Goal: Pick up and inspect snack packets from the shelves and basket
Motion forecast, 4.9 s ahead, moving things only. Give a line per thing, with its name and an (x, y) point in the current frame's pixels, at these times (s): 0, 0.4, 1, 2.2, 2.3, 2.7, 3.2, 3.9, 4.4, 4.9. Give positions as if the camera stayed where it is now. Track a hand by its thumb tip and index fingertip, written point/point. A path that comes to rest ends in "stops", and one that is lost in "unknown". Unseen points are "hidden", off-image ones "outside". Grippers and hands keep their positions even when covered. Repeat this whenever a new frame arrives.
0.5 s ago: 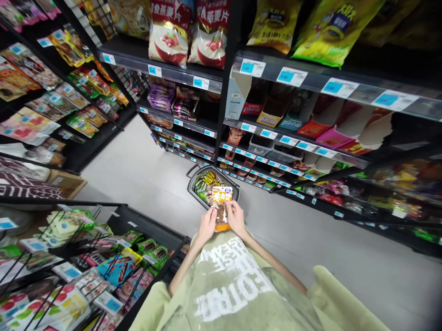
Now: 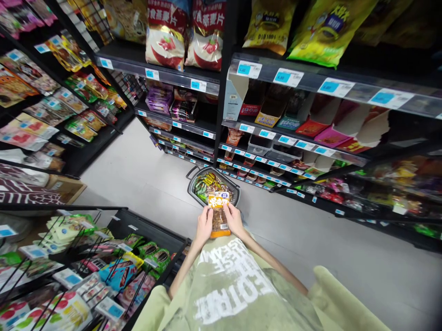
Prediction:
orange and white snack packet: (219, 213) (222, 215) (228, 208) (223, 202) (223, 203) (224, 201) (225, 203) (223, 200) (226, 200) (228, 199)
left hand: (212, 209)/(215, 209) (215, 211)/(218, 210) (231, 236)/(226, 206) (211, 208)/(220, 210) (211, 207)/(219, 212) (216, 211)/(219, 221) (216, 211)/(221, 220) (218, 212)/(221, 211) (221, 219)/(230, 210) (224, 222)/(233, 216)
right hand: (225, 205)/(224, 212) (227, 203)/(223, 208) (236, 200)/(231, 203) (231, 200)/(231, 210) (231, 200)/(230, 210) (232, 199)/(230, 207) (233, 200)/(231, 208) (231, 201)/(232, 198) (231, 199)/(219, 199) (234, 199)/(223, 199)

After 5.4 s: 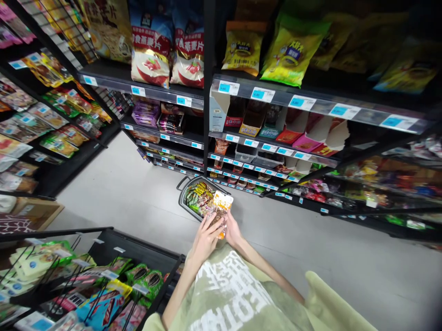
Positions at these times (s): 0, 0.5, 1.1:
left hand: (217, 233)/(227, 226) (213, 231)/(223, 219) (202, 220)/(206, 217)
right hand: (227, 208)/(215, 209) (229, 209)/(216, 208) (218, 216)/(218, 212)

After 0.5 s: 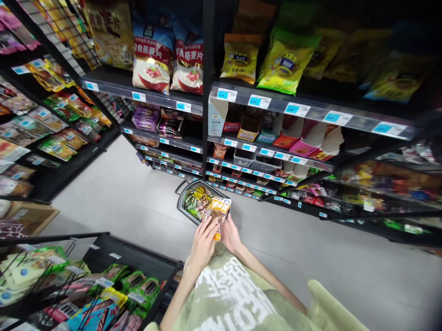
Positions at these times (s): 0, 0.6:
left hand: (211, 236)/(221, 224) (200, 224)/(204, 222)
right hand: (227, 213)/(214, 212) (216, 221)/(216, 216)

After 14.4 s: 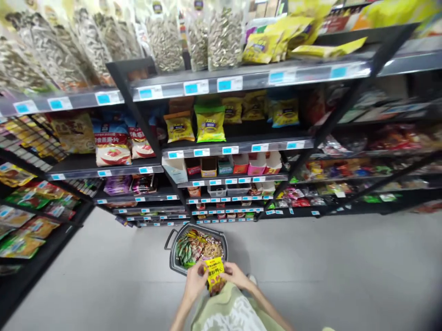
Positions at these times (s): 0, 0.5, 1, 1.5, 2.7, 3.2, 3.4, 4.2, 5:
yellow duck-heart snack packet: (214, 273) (265, 252) (275, 252) (278, 264) (266, 270) (268, 270) (270, 270) (281, 271) (299, 272)
yellow duck-heart snack packet: (216, 277) (272, 267) (304, 262) (301, 264) hidden (350, 281) stops
left hand: (207, 270)/(208, 269) (265, 251)/(257, 242) (276, 255)/(261, 244) (285, 269)/(275, 262) (272, 264)/(276, 272) (276, 267)/(278, 272) (277, 266)/(279, 272) (282, 265)/(286, 267) (293, 265)/(293, 275)

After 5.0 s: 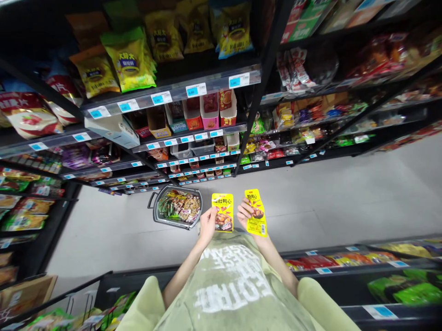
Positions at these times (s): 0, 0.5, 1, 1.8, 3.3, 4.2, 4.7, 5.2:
yellow duck-heart snack packet: (256, 212) (229, 217) (230, 213) (231, 207) (237, 209) (238, 206) stops
left hand: (216, 208)/(219, 215) (218, 210)/(223, 211) (227, 215)/(222, 206) (217, 208)/(212, 201) (219, 208)/(216, 205) stops
right hand: (249, 203)/(251, 204) (231, 207)/(233, 205) (235, 201)/(232, 205) (233, 207)/(238, 196) (234, 210)/(236, 203) (236, 203)/(236, 199) (233, 209)/(236, 204) (235, 205)/(238, 202)

